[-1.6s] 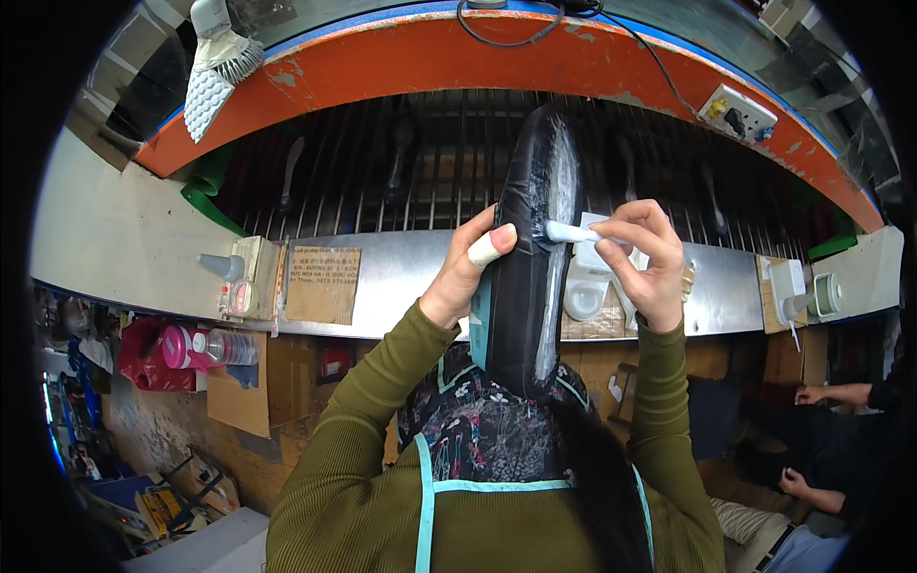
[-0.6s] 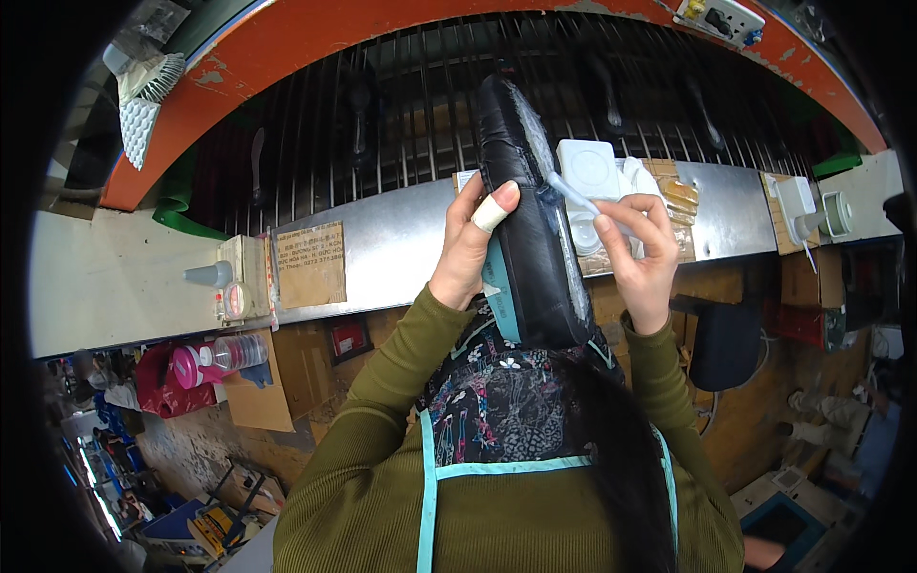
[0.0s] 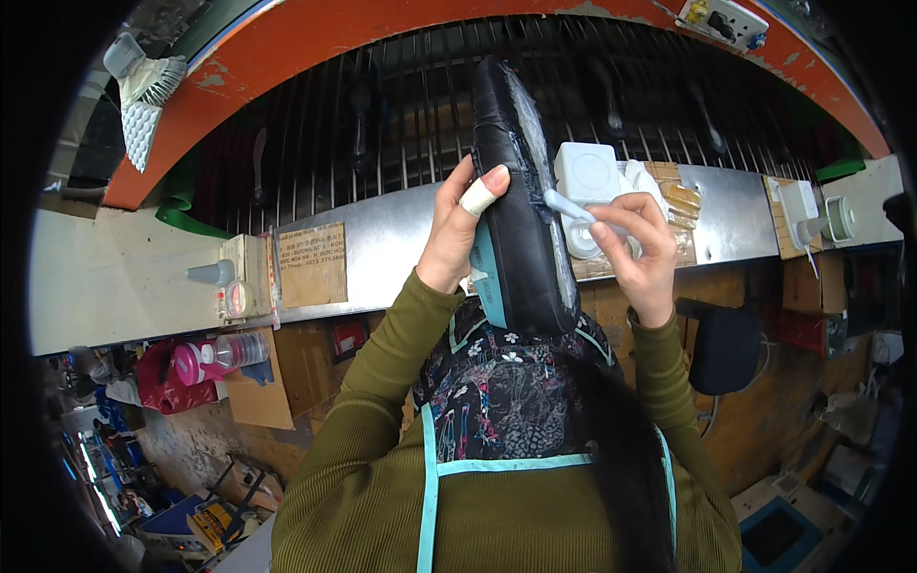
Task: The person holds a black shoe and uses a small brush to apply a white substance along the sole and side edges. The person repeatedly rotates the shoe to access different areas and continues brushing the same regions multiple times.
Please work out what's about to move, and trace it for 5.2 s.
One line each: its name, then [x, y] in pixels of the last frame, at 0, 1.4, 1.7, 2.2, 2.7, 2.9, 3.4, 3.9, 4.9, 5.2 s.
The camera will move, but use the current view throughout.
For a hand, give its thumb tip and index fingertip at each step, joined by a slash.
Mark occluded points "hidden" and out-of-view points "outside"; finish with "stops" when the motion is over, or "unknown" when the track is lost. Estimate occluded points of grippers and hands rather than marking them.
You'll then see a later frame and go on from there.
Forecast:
black shoe on a teal last (first): [521, 203] [519, 188] [520, 199] [517, 239] [545, 271] [546, 271] [547, 280] [549, 281] [493, 201] [524, 200]
small white glue brush: [576, 211] [587, 248] [584, 241] [552, 240] [532, 232] [525, 218] [526, 242] [561, 233] [592, 228] [599, 117]
left hand: [495, 168]/[511, 161] [487, 123]/[519, 141] [495, 131]/[535, 154] [511, 180]/[560, 192] [539, 246]/[579, 282] [551, 239]/[587, 288] [550, 239]/[587, 292] [525, 233]/[576, 277] [440, 174]/[490, 170] [466, 176]/[523, 169]
right hand: [594, 225]/[593, 208] [602, 261]/[603, 244] [599, 250]/[598, 232] [569, 240]/[562, 221] [545, 226]/[531, 209] [542, 224]/[527, 206] [541, 238]/[527, 224] [584, 218]/[573, 205] [603, 238]/[599, 233] [607, 145]/[610, 133]

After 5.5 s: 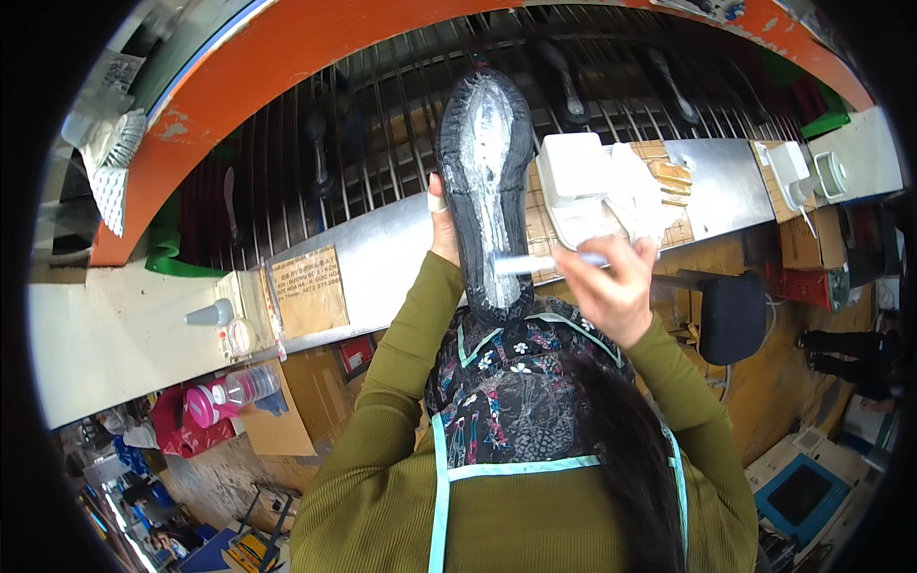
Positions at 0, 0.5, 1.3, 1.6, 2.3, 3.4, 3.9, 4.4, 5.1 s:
black shoe on a teal last (first): [487, 193] [490, 200] [420, 217] [422, 222] [440, 213] [483, 213] [486, 206] [500, 203] [480, 220]
small white glue brush: [542, 262] [548, 222] [629, 248] [629, 248] [629, 248] [629, 248] [629, 248] [629, 248] [610, 241]
white sole-shaped filler pad: hidden hidden [627, 181] [627, 181] [647, 197] [488, 200] [489, 197] [502, 188] [472, 201]
left hand: [427, 173]/[489, 161] [426, 176]/[485, 162] [370, 225]/[403, 192] [358, 227]/[415, 185] [378, 209]/[446, 174] [409, 209]/[476, 161] [413, 207]/[481, 164] [435, 181]/[503, 155] [409, 206]/[488, 180]
right hand: [563, 266]/[560, 253] [569, 236]/[566, 217] [625, 194]/[629, 192] [636, 166]/[649, 164] [650, 208]/[655, 201] [470, 128]/[490, 110] [477, 110]/[511, 56] [519, 259]/[553, 168] [606, 245]/[609, 235]

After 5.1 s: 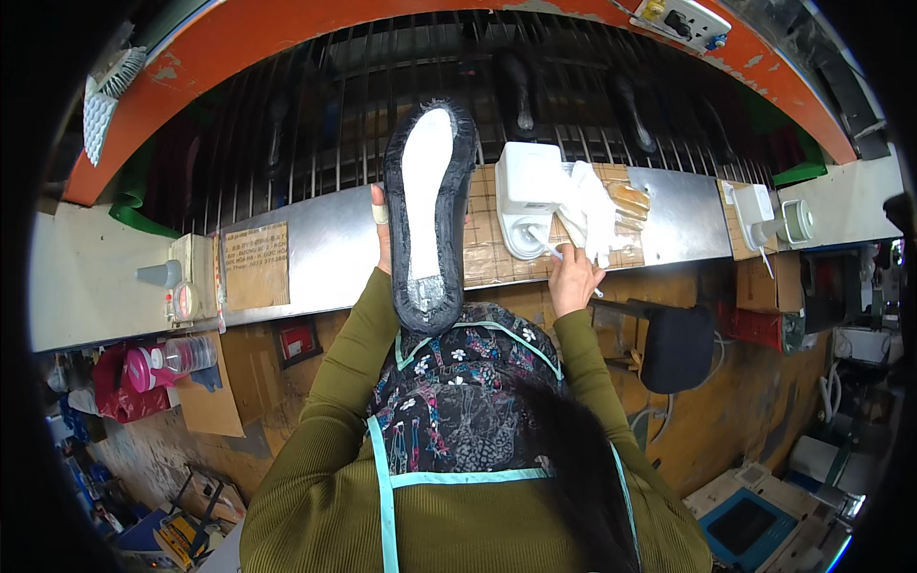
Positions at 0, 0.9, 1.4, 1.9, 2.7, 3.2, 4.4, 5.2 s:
black shoe on a teal last (first): [428, 212] [446, 213] [408, 194] [377, 188] [401, 157] [367, 89] stops
black shoe on a teal last (second): [519, 95] [519, 95] [519, 95] [519, 95] [495, 116] [471, 140] [359, 241] [473, 201]
small white glue brush: [559, 256] [494, 155] [440, 213] [415, 167] [481, 123] [522, 99] [550, 252] [523, 192]
white sole-shaped filler pad: [424, 192] [448, 198] [409, 180] [376, 172] [367, 118] [362, 84] stops
left hand: [362, 187]/[444, 176] [385, 182]/[458, 172] [346, 177]/[416, 160] [332, 175]/[392, 170] [379, 149]/[400, 152] [394, 185]/[429, 182] [422, 228]/[370, 144] [469, 211]/[454, 191]
right hand: [554, 259]/[559, 250] [521, 179]/[526, 159] [469, 228]/[468, 207] [439, 181]/[434, 163] [506, 140]/[518, 138] [510, 132]/[515, 117] [557, 253]/[556, 260] [538, 215]/[542, 189]

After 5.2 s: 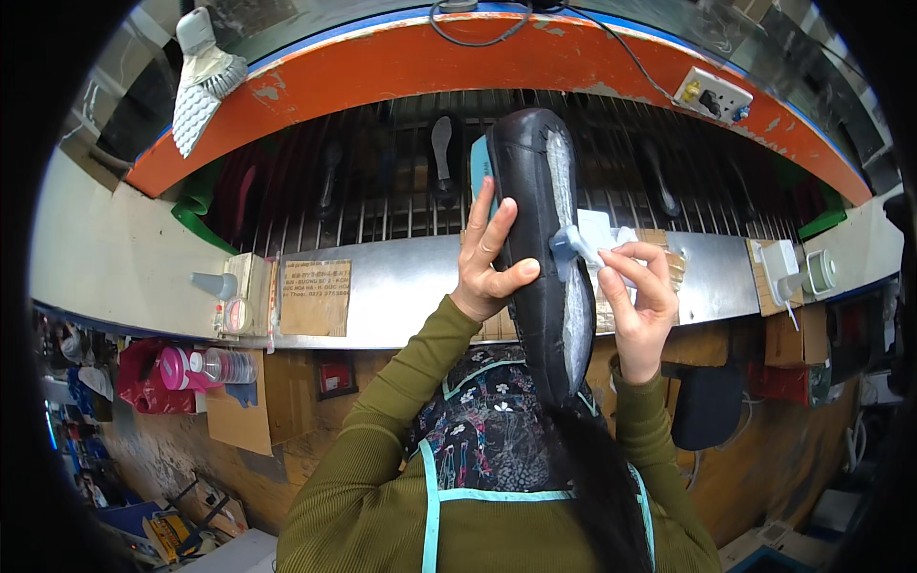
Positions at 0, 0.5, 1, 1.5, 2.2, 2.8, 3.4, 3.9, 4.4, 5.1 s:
black shoe on a teal last (second): [543, 258] [533, 259] [530, 251] [523, 240] [510, 248] [511, 242] [508, 244] [512, 258] [518, 259] [525, 260]
small white glue brush: [587, 252] [584, 166] [575, 203] [572, 240] [572, 303] [568, 240] [574, 285] [576, 306] [580, 284] [590, 297]
left hand: [539, 266]/[533, 247] [533, 276]/[529, 264] [526, 266]/[524, 255] [521, 250]/[517, 235] [517, 257]/[513, 233] [517, 255]/[520, 234] [511, 241]/[512, 204] [509, 253]/[508, 201] [508, 253]/[511, 199] [517, 256]/[500, 189]
right hand: [598, 271]/[603, 250] [597, 190]/[600, 167] [591, 216]/[591, 197] [593, 249]/[590, 230] [583, 315]/[582, 298] [586, 254]/[586, 237] [588, 293]/[585, 279] [587, 320]/[585, 305] [592, 296]/[591, 282] [600, 306]/[598, 290]

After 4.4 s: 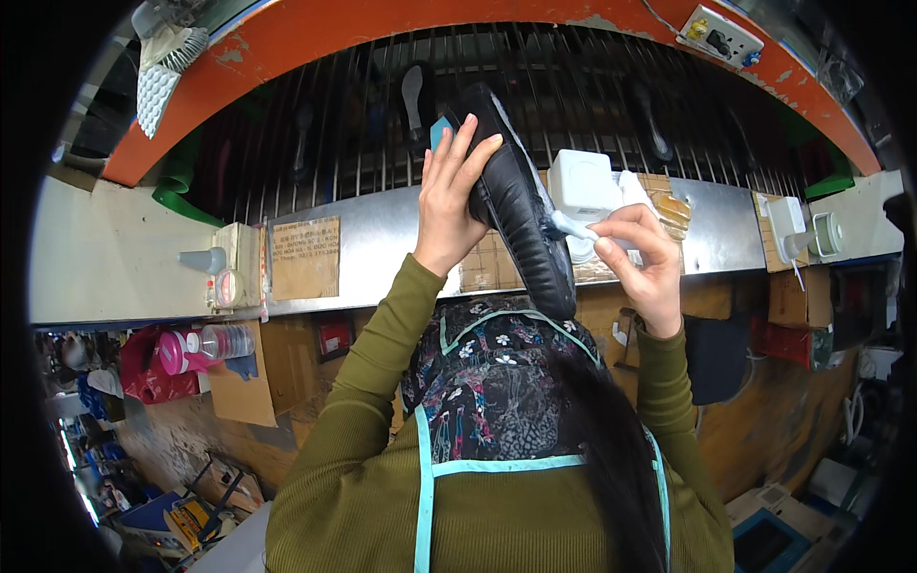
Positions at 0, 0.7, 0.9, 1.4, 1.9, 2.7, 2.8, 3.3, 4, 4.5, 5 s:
black shoe on a teal last (second): [513, 203] [520, 204] [522, 203] [535, 203] [555, 220] [398, 197] [381, 200] [477, 220] [525, 194] [510, 186] [504, 176]
small white glue brush: [582, 229] [593, 244] [593, 230] [577, 187] [567, 163] [596, 248] [593, 250] [596, 217] [567, 115] [560, 75] [554, 109]
left hand: [502, 198]/[502, 138] [512, 200]/[490, 129] [520, 211]/[496, 136] [547, 270]/[537, 184] [563, 298]/[577, 237] [309, 232]/[365, 168] [298, 208]/[369, 156] [424, 193]/[464, 189] [509, 212]/[516, 159] [495, 208]/[499, 152] [485, 175]/[500, 143]
right hand: [595, 242]/[593, 227] [604, 253]/[602, 236] [606, 241]/[601, 224] [588, 197]/[582, 179] [577, 165]/[571, 150] [606, 252]/[606, 251] [604, 253]/[603, 252] [607, 230]/[607, 226] [587, 134]/[589, 118] [575, 89]/[577, 77] [570, 117]/[571, 103]

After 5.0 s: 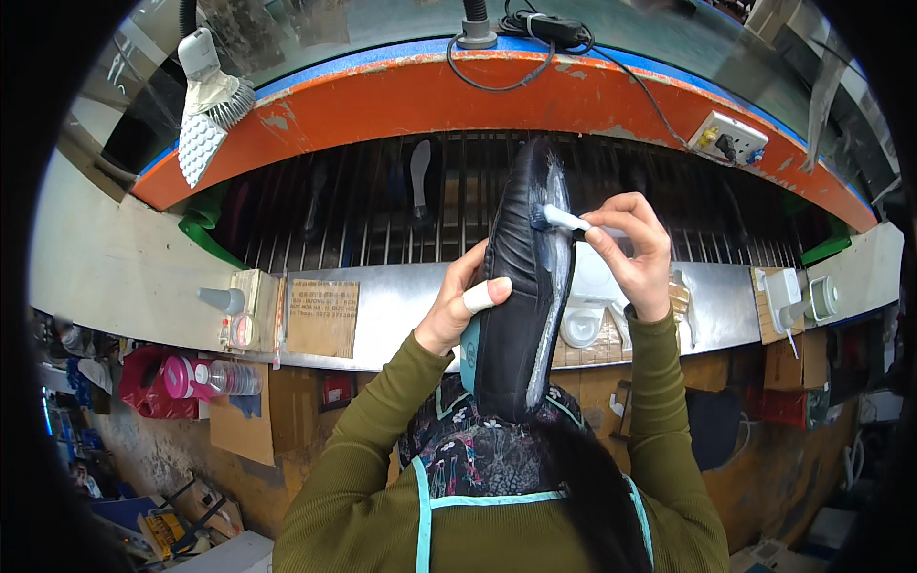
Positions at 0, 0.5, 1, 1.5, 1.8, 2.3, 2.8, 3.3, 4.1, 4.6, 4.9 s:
black shoe on a teal last (second): [523, 281] [516, 289] [513, 298] [511, 306] [507, 307] [508, 297] [504, 279] [505, 275] [517, 308] [512, 352] [533, 369]
small white glue brush: [572, 222] [567, 252] [563, 287] [565, 309] [556, 316] [558, 298] [557, 324] [564, 349] [566, 339] [546, 345] [526, 357]
left hand: [508, 285]/[521, 245] [498, 284]/[514, 251] [489, 286]/[508, 262] [480, 281]/[503, 270] [474, 284]/[498, 275] [483, 279]/[496, 261] [483, 263]/[491, 245] [485, 244]/[494, 235] [505, 250]/[538, 266] [515, 314]/[560, 316] [522, 357]/[559, 373]
right hand: [586, 230]/[588, 217] [582, 260]/[583, 246] [581, 293]/[583, 280] [582, 321]/[580, 308] [572, 329]/[573, 317] [574, 309]/[571, 296] [572, 333]/[569, 320] [577, 357]/[574, 342] [579, 342]/[574, 329] [560, 345]/[551, 330] [543, 350]/[530, 340]

